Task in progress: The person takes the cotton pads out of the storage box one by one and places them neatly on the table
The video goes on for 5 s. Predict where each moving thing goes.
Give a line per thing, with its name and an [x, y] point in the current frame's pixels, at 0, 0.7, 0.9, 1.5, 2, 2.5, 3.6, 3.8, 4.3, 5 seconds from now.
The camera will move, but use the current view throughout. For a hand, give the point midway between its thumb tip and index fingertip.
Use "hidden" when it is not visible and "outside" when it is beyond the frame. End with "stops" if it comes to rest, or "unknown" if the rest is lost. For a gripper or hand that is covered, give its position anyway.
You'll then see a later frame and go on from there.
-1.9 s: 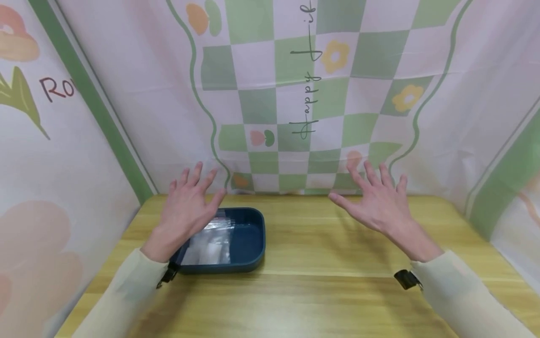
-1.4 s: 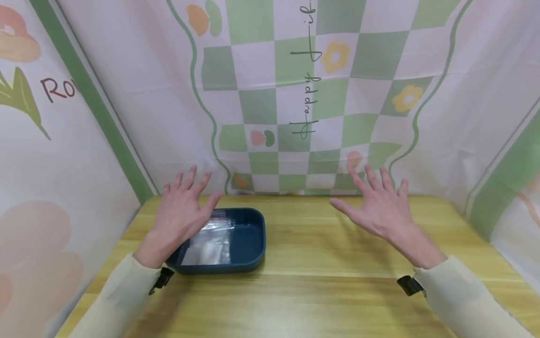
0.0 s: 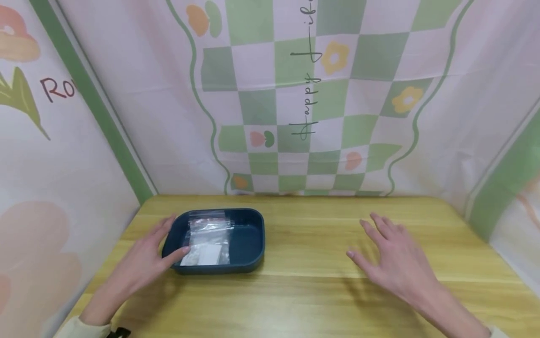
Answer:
dark blue storage box: [214, 241] [214, 241] [214, 241] [224, 241] [239, 239] [243, 239] stops
cotton pad in clear zip bag: [209, 240] [209, 240] [209, 240] [209, 240] [209, 240] [209, 240] [209, 240] [209, 240] [234, 237] [230, 236]
left hand: [194, 230] [186, 247] [185, 247] [195, 245] [210, 244] [212, 243] stops
right hand: [366, 237] [363, 264] [362, 265] [355, 265] [334, 252] [295, 219] [269, 236] [267, 238] [266, 233] [247, 228]

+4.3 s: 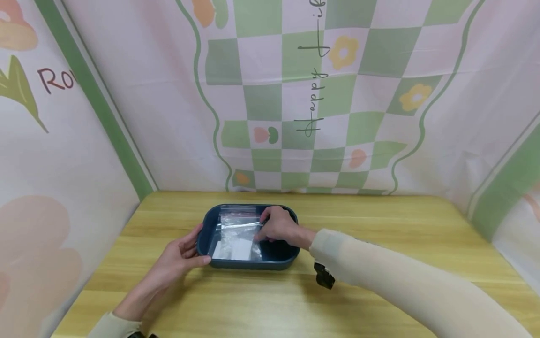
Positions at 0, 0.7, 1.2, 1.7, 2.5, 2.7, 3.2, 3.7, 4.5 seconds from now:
cotton pad in clear zip bag: [240, 236] [236, 234] [238, 235] [242, 234] [273, 217] [288, 213] [322, 216] [327, 226] [324, 231]
right hand: [269, 231] [250, 226] [250, 224] [253, 224] [284, 198] [301, 194] [337, 197] [344, 209] [337, 216]

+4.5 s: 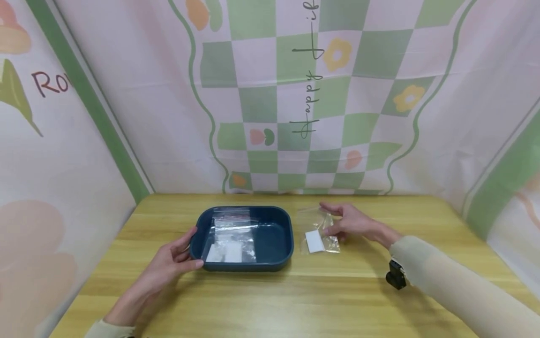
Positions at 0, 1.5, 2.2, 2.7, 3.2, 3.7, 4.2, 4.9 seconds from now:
right hand: [334, 217] [332, 220] [335, 220] [324, 214] [291, 222] [268, 224] [267, 230] [262, 237]

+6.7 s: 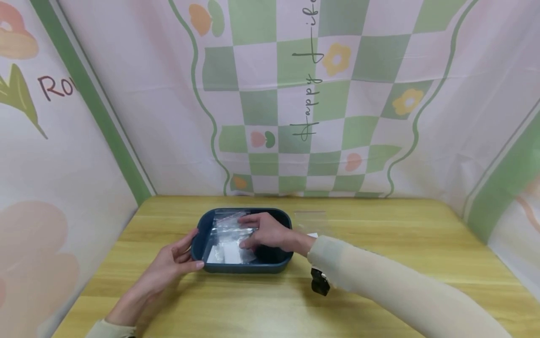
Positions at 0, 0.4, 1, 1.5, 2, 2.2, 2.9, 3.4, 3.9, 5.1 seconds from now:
cotton pad in clear zip bag: [234, 238] [233, 238] [241, 235] [255, 228] [278, 215] [287, 212] [331, 216] [343, 225] [349, 230] [353, 230]
right hand: [250, 234] [250, 232] [260, 225] [272, 215] [296, 203] [306, 200] [350, 205] [361, 215] [367, 220] [367, 221]

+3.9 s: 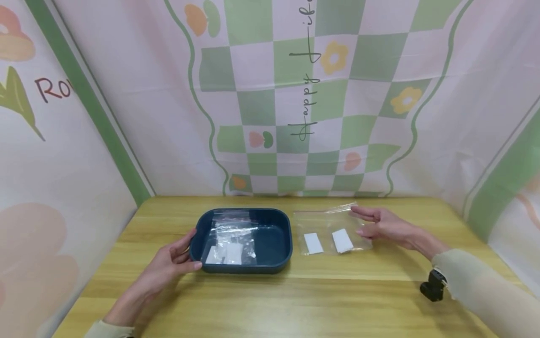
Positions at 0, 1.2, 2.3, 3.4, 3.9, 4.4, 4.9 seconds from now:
right hand: [366, 219] [366, 221] [366, 222] [355, 213] [321, 215] [292, 219] [271, 221]

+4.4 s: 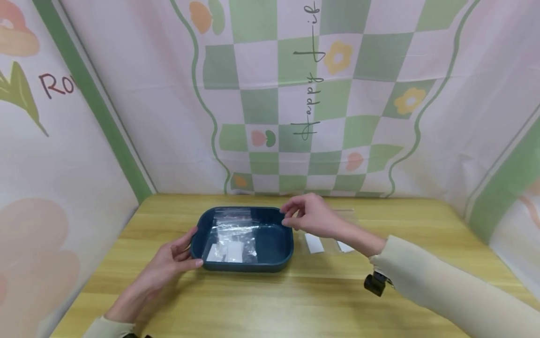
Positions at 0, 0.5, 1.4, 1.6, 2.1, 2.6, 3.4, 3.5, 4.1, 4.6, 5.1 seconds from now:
cotton pad in clear zip bag: [235, 238] [235, 238] [235, 238] [235, 239] [233, 239] [230, 238] [234, 237] [236, 237] [245, 231] [258, 226] [278, 217]
right hand: [293, 219] [273, 220] [262, 235] [261, 235] [252, 232] [247, 234] [252, 231] [254, 230] [261, 222] [275, 213] [297, 205]

